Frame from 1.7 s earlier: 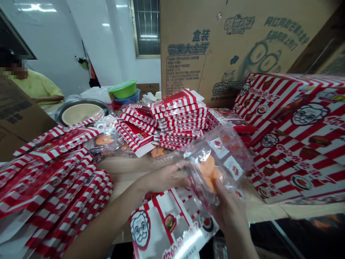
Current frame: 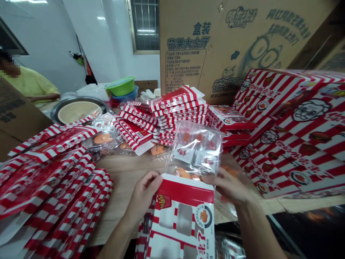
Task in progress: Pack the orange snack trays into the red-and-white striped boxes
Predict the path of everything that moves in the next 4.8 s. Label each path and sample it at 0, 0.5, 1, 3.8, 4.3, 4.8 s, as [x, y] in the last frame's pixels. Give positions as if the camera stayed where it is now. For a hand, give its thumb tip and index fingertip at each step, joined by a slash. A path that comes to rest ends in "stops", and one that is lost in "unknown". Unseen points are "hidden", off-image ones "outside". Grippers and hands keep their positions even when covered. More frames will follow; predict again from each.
clear orange snack tray: [193, 157] [184, 168] [177, 213] hidden hidden hidden
clear orange snack tray: [237, 183] [237, 183] [237, 183] [251, 176] [241, 162] [262, 147]
red-and-white striped box: hidden hidden hidden [166, 207] [164, 195] [174, 213]
left hand: [161, 176]/[160, 185] [161, 184]/[157, 191] [159, 182]/[153, 191] [146, 176]/[136, 155] [132, 150]/[132, 149] [163, 159]/[166, 156]
right hand: [201, 177]/[194, 174] [198, 144]/[195, 139] [197, 160]/[190, 167] [239, 152]/[250, 131] [236, 165]/[254, 160] [224, 151]/[221, 147]

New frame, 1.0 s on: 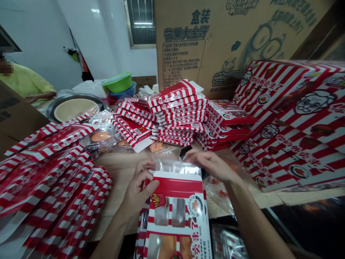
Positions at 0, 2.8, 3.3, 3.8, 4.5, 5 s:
clear orange snack tray: [220, 189] [251, 171] [241, 157] [262, 142] [186, 141] [186, 134]
red-and-white striped box: hidden [165, 204] [162, 192] [172, 210] [174, 214] [174, 216]
left hand: [157, 180]/[151, 188] [144, 174]/[134, 153] [129, 148]/[130, 147] [161, 157]/[164, 153] [156, 161]/[151, 168] [158, 162]/[160, 167]
right hand: [195, 157]/[188, 164] [239, 147]/[250, 126] [235, 160]/[253, 155] [223, 147]/[220, 143] [194, 148]/[192, 149] unknown

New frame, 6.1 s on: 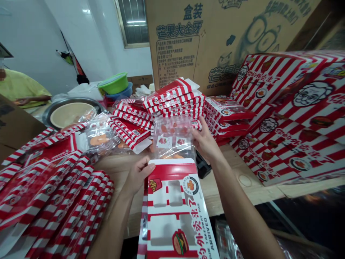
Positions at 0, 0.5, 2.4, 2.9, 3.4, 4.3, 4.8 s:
clear orange snack tray: [174, 145] [173, 157] [140, 227] hidden hidden hidden hidden
red-and-white striped box: [175, 216] [176, 219] [141, 215] [142, 197] [141, 134] hidden hidden
bunch of red-and-white striped boxes: hidden hidden [161, 212] [166, 201] [163, 156] [163, 151] [163, 151]
red-and-white striped box: hidden hidden hidden hidden [175, 177] [170, 195] [169, 196]
left hand: [157, 164]/[151, 171] [157, 166]/[162, 170] [131, 203]/[134, 191] [140, 182]/[145, 166] unknown
right hand: [189, 130]/[193, 116] [182, 135]/[181, 123] [179, 192]/[173, 189] [178, 205]/[188, 180] [179, 186]/[195, 166] [189, 203]/[191, 190] [192, 195]/[188, 188]

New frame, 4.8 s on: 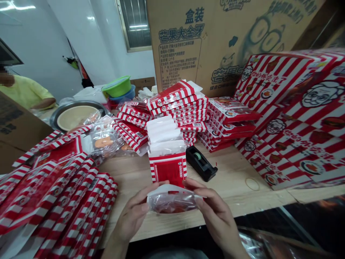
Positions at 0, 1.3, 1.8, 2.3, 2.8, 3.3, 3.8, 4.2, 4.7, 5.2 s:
red-and-white striped box: [174, 200] [175, 203] [174, 207] [173, 208] [179, 206] [179, 202] [184, 198] [191, 200] [207, 217] [253, 195]
red-and-white striped box: [168, 170] [168, 170] [168, 170] [168, 170] [168, 170] [168, 170] [168, 170] [168, 170] [168, 170] [173, 180]
left hand: [146, 202]/[156, 183] [160, 214]/[173, 199] [156, 213]/[168, 211] [156, 219]/[165, 213] [168, 217]/[174, 209] [168, 215]/[175, 211] [173, 213]/[179, 206] [180, 211]/[185, 209] [201, 239]/[210, 226] [162, 162]/[162, 155]
right hand: [197, 199]/[193, 191] [200, 208]/[191, 198] [191, 224]/[186, 215] [188, 224]/[183, 217] [214, 174]/[214, 175] [210, 165]/[211, 168] [212, 172]/[215, 177] [210, 205]/[227, 183] [228, 212]/[209, 200] [269, 204]/[269, 198]

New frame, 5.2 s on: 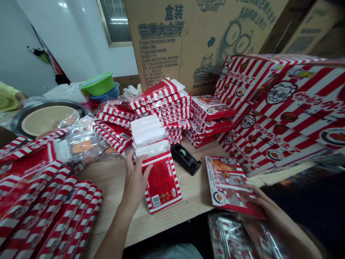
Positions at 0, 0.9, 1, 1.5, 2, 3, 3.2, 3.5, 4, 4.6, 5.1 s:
red-and-white striped box: [232, 185] [219, 175] stops
red-and-white striped box: [160, 180] [162, 190] [161, 190] [159, 192] [159, 191] [161, 193] [159, 187] [160, 186] [160, 183] [173, 188] [198, 210]
left hand: [148, 163]/[148, 156] [141, 184]/[146, 173] [141, 183]/[149, 175] [135, 193]/[145, 175] [142, 193]/[150, 202] [142, 198]/[151, 196] [144, 196]/[152, 193] [145, 195]/[153, 192] [148, 193]/[154, 188] [166, 201]/[173, 194] [191, 238]/[196, 229]
right hand: [245, 191]/[244, 185] [186, 182]/[178, 172] [186, 184]/[175, 175] [176, 185]/[172, 178] [172, 194]/[175, 193] [187, 197]/[179, 187] [203, 189]/[199, 186] [203, 160]/[198, 163] [198, 168]/[199, 172] [174, 195]/[179, 211] [203, 198]/[198, 204]

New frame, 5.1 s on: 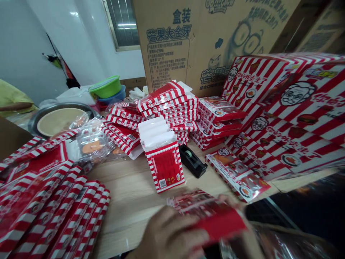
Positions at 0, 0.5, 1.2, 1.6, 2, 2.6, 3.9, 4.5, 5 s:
red-and-white striped box: [208, 214] [250, 181] stops
red-and-white striped box: [165, 167] [167, 168] [187, 220] [169, 190] [173, 203] [176, 210] [177, 211] [176, 204] [176, 198]
left hand: [201, 243]/[207, 234] [168, 148]/[165, 140] [171, 199]/[168, 185] [155, 201]/[157, 196] [136, 201]/[147, 182] [156, 214]/[164, 227] [163, 219]/[161, 217] [162, 212]/[162, 213] [167, 210]/[167, 210]
right hand: [212, 202]/[206, 208] [268, 176]/[272, 178] [192, 196]/[191, 191] [192, 197]/[192, 182] [202, 202]/[203, 196] [187, 216]/[184, 209] [191, 228]/[184, 221] [203, 162]/[202, 166] [211, 177]/[207, 180]

